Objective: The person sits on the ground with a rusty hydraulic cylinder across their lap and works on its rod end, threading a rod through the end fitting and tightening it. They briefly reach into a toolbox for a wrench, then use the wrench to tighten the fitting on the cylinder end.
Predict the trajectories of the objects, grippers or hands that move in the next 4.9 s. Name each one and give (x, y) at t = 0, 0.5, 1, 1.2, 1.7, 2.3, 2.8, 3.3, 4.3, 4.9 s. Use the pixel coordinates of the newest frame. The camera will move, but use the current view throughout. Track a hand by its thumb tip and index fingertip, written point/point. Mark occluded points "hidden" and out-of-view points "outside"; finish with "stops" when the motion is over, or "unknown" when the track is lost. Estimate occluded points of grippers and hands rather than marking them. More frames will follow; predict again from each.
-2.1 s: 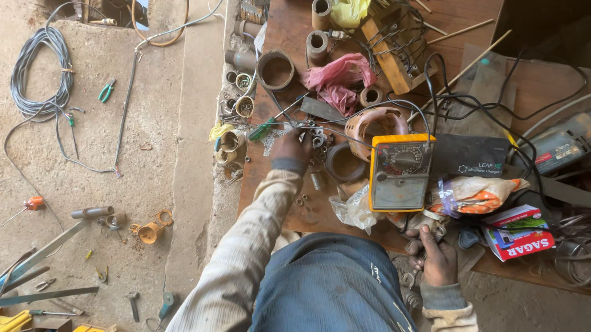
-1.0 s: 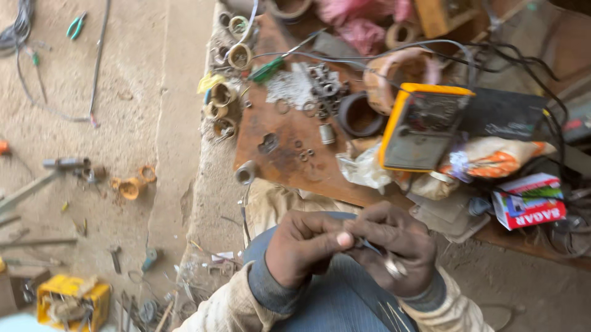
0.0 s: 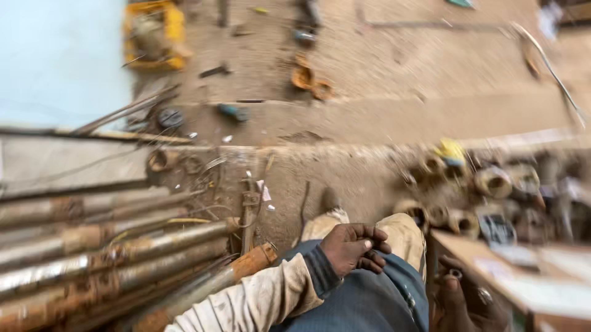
dark steel bolt: (454, 276) (342, 124) outside outside outside outside stops
left hand: (368, 242)/(380, 236) (281, 151)/(280, 139) outside outside outside outside outside outside outside outside
right hand: (448, 278)/(448, 261) (337, 131)/(331, 136) (264, 6)/(259, 10) outside outside outside outside outside outside outside

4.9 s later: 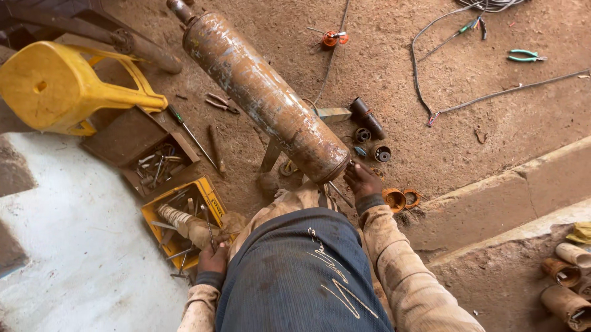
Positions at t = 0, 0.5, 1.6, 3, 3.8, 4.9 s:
steel combination wrench: (210, 231) (212, 235) (215, 248) (227, 231) (319, 213) (366, 190)
left hand: (226, 236)/(230, 229) (228, 240)/(233, 234) (226, 246)/(228, 239) (234, 240)/(230, 232) (316, 232)/(318, 222) (319, 134)/(320, 128)
right hand: (354, 156)/(349, 150) (352, 156)/(349, 155) (360, 143)/(348, 159) (354, 142)/(348, 160) (325, 201)/(331, 193) (361, 181)/(361, 178)

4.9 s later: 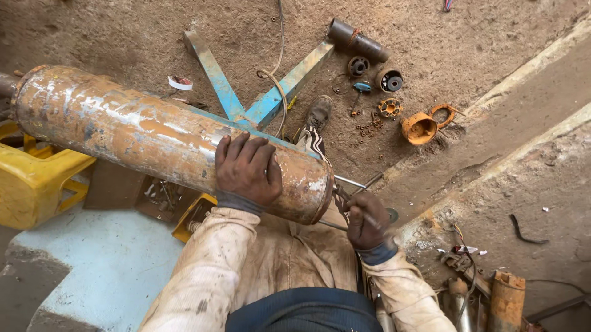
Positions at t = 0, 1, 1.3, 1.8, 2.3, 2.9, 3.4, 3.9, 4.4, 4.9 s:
steel combination wrench: (362, 212) (357, 215) (342, 178) (347, 181) (362, 212) (372, 194) (339, 173) (357, 225) (345, 176) (358, 229)
large rusty metal cylinder: (171, 143) (159, 137) (160, 139) (163, 140) (167, 143) stops
right hand: (351, 203)/(352, 194) (350, 206)/(349, 202) (339, 145)/(337, 165) (349, 145)/(343, 164) (356, 213)/(351, 198) (370, 186)/(358, 186) (337, 134)/(333, 155) (347, 215)/(345, 204) (341, 151)/(337, 173) (337, 220)/(345, 208)

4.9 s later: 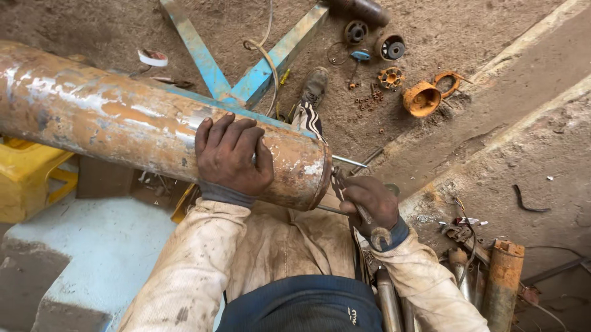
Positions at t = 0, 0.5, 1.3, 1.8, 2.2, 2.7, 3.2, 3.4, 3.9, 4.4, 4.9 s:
steel combination wrench: (360, 210) (337, 158) (355, 203) (333, 155) (330, 159) (342, 151) (357, 217) (357, 179) (376, 165) (365, 165) (327, 160)
large rusty metal cylinder: (148, 126) (151, 128) (153, 127) (154, 132) (159, 131) stops
left hand: (260, 142)/(258, 131) (257, 145)/(258, 134) (256, 144)/(256, 133) (255, 143)/(255, 133) (251, 144)/(252, 133) (252, 144)/(253, 132) (255, 144)/(255, 133) (254, 145)/(254, 134) (252, 146)/(252, 134) (249, 147)/(251, 136) (243, 149)/(245, 138)
right hand: (338, 201)/(345, 188) (337, 119)/(334, 142) (342, 201)/(348, 191) (324, 129)/(326, 152) (329, 121)/(324, 145) (348, 105)/(339, 135) (334, 207)/(339, 189) (365, 182)/(343, 174) (371, 160)/(354, 163) (352, 147)/(340, 159) (331, 116)/(320, 137)

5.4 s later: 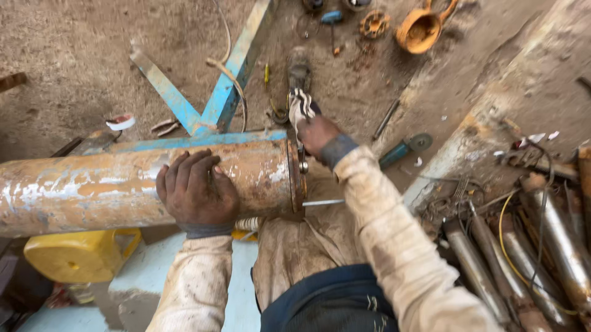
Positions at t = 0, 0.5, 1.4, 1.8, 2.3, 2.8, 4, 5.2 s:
steel combination wrench: (303, 148) (321, 129) (364, 190) (367, 208) (377, 203) (343, 178) (327, 133) (314, 140)
large rusty metal cylinder: (139, 189) (138, 185) (169, 183) (174, 185) (169, 187) (140, 185) (118, 189) (113, 192)
left hand: (216, 171)/(216, 161) (215, 175)/(215, 163) (285, 163)/(276, 149) (278, 168)/(274, 155) (286, 164)/(277, 158) (227, 165)/(226, 148) (233, 166)/(228, 148) (245, 169)/(234, 148)
right hand: (285, 129)/(292, 128) (314, 91)/(313, 125) (378, 196)/(353, 184) (362, 200)/(349, 200) (404, 205)/(359, 195) (358, 166)/(340, 185) (364, 87)/(339, 128) (343, 79)/(321, 113)

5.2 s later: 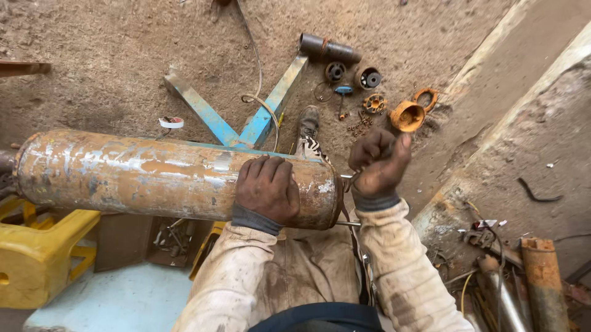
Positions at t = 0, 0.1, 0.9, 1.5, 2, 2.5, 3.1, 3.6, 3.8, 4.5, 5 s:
steel combination wrench: (371, 166) (372, 154) (374, 172) (365, 156) (383, 130) (358, 151) (370, 161) (343, 150) (374, 131) (341, 142) (366, 147)
left hand: (294, 184)/(291, 165) (305, 195)/(298, 168) (311, 228)/(323, 188) (310, 210)/(324, 188) (315, 207)/(324, 180) (312, 207)/(326, 186) (312, 207)/(322, 184) (314, 204)/(324, 180) (314, 201)/(327, 178) (314, 200)/(323, 177) (313, 204)/(322, 182)
right hand: (410, 124)/(377, 148) (403, 107)/(374, 129) (410, 144)/(387, 152) (396, 113)/(374, 134) (414, 84)/(388, 107) (376, 75)/(356, 97) (416, 120)/(385, 131) (347, 77)/(333, 109) (406, 76)/(381, 102) (347, 72)/(340, 101) (404, 94)/(377, 122)

